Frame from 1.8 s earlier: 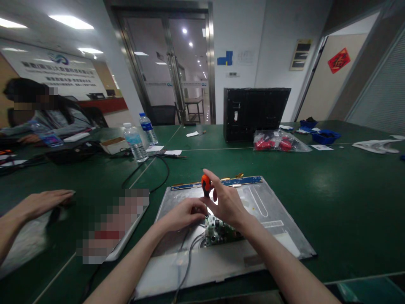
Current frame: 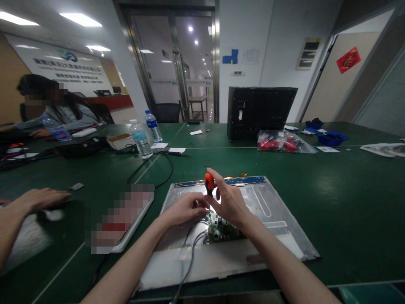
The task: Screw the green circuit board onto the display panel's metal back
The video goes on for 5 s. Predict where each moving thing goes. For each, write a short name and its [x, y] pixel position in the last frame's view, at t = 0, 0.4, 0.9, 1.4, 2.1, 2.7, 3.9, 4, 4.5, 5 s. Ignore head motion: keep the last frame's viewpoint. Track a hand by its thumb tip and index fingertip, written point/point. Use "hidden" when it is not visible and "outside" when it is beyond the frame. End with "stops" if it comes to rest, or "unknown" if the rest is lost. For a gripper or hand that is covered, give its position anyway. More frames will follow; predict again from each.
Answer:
orange and black screwdriver: [209, 189] [210, 189] [210, 189] [210, 188] [210, 189] [212, 187] [219, 180] [219, 180] [221, 185] [217, 193]
left hand: [205, 211]/[207, 211] [199, 202]/[202, 204] [206, 215]/[208, 217] [206, 216]/[208, 218] [208, 215]/[208, 217] [208, 215]/[209, 217] [203, 203]/[201, 207] [204, 211]/[201, 216] [206, 239]/[208, 242] [207, 240]/[210, 245]
right hand: [208, 196]/[207, 170] [208, 196]/[208, 170] [210, 196]/[208, 169] [209, 195]/[208, 170] [207, 196]/[207, 170] [210, 193]/[212, 167] [217, 185]/[222, 161] [217, 185]/[222, 160] [217, 192]/[224, 165] [212, 202]/[217, 172]

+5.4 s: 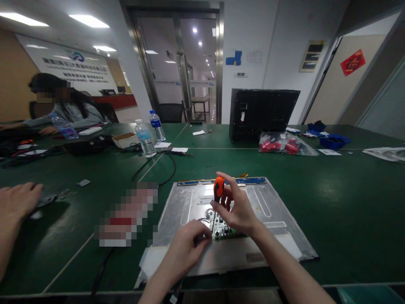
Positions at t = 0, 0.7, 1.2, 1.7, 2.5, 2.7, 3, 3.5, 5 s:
orange and black screwdriver: [217, 196] [214, 200] [214, 200] [214, 200] [212, 203] [212, 203] [211, 205] [212, 206] [211, 209]
right hand: [214, 205]/[216, 175] [212, 210]/[211, 181] [212, 209]/[212, 180] [211, 210]/[210, 181] [211, 212]/[208, 183] [210, 212]/[207, 183] [209, 214]/[207, 184] [211, 217]/[208, 189] [210, 219]/[206, 190]

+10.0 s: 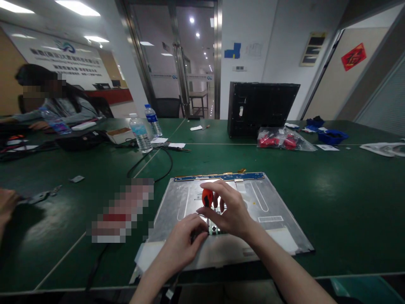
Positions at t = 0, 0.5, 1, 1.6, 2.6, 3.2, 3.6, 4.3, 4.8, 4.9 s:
orange and black screwdriver: [208, 204] [206, 203] [208, 203] [205, 203] [206, 203] [210, 201] [241, 178] [298, 221] [290, 223] [289, 223]
metal-backed display panel: [223, 225] [223, 225] [223, 225] [223, 225] [223, 225] [223, 225] [223, 225] [221, 225] [213, 224] [213, 224]
left hand: [202, 234]/[205, 236] [203, 232]/[206, 237] [203, 233]/[205, 236] [204, 233]/[207, 236] [205, 232]/[209, 234] [204, 232]/[208, 236] [204, 234]/[209, 236] [202, 237]/[207, 229] [193, 225]/[194, 212] [191, 218]/[193, 208]
right hand: [202, 210]/[200, 188] [202, 210]/[202, 188] [202, 209]/[202, 188] [204, 208]/[198, 185] [205, 209]/[200, 185] [204, 205]/[208, 184] [236, 178]/[240, 160] [282, 210]/[280, 204] [275, 213]/[274, 209] [273, 213]/[272, 209]

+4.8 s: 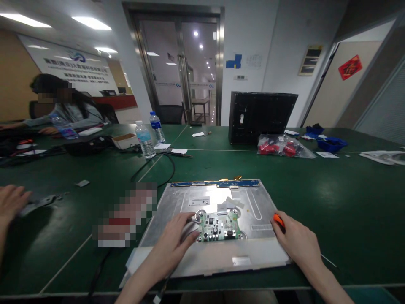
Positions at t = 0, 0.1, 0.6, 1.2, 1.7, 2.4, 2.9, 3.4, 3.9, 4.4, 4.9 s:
orange and black screwdriver: [291, 231] [290, 231] [286, 230] [274, 207] [247, 187] [246, 190] [248, 187] [253, 184] [256, 178] [252, 174] [244, 179]
left hand: [195, 231]/[196, 218] [193, 224]/[195, 214] [197, 201]/[201, 199] [199, 198]/[205, 201] [207, 191]/[209, 195] [228, 209]/[232, 212] [228, 210]/[233, 215] [228, 210]/[232, 213] [228, 209]/[232, 212] [228, 210]/[232, 213] [229, 213]/[233, 213]
right hand: [276, 220]/[275, 216] [274, 220]/[274, 216] [271, 220]/[269, 216] [262, 203]/[259, 202] [246, 169]/[239, 184] [245, 174]/[238, 186] [250, 171]/[242, 183] [257, 168]/[249, 177] [255, 173]/[257, 175] [248, 176]/[252, 167] [241, 182]/[249, 164]

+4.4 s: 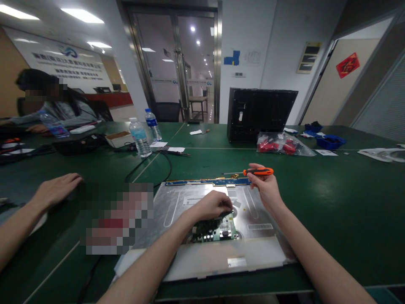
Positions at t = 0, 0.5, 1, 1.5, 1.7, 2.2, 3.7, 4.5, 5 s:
orange and black screwdriver: [252, 172] [243, 178] [238, 183] [237, 185] [237, 185] [236, 187] stops
right hand: [248, 174]/[252, 166] [241, 181]/[249, 162] [237, 188]/[241, 170] [237, 189]/[242, 170] [237, 189]/[241, 170] [235, 190]/[239, 171] [234, 192]/[236, 168] stops

